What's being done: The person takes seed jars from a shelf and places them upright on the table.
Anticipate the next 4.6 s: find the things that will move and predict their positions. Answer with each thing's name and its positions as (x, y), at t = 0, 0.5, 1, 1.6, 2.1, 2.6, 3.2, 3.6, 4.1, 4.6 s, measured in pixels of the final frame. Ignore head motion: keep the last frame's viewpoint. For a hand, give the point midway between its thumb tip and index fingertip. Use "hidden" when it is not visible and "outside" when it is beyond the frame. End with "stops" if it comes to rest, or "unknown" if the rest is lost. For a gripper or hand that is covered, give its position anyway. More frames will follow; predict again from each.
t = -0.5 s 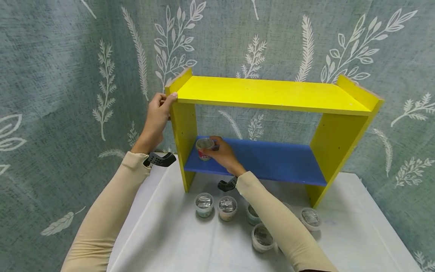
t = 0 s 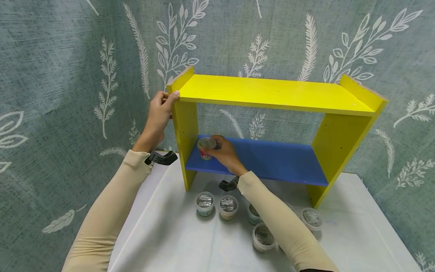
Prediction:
clear seed jar with pink label: (207, 148) (209, 150) (212, 153) (217, 159) (220, 165) (225, 174) (232, 184) (234, 191) (236, 198) (236, 208)
right hand: (201, 142) (204, 144) (207, 147) (211, 154) (214, 160) (219, 169) (227, 179) (228, 186) (231, 192) (230, 203)

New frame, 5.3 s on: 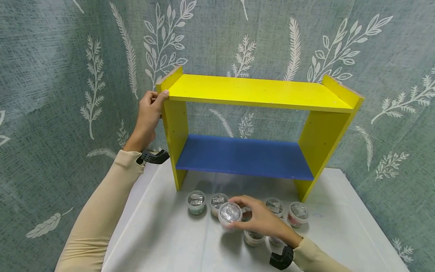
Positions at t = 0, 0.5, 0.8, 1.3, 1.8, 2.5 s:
clear seed jar with pink label: (230, 216) (231, 223) (231, 226) stops
right hand: (223, 212) (224, 220) (224, 223) (222, 226) (222, 228) (225, 226)

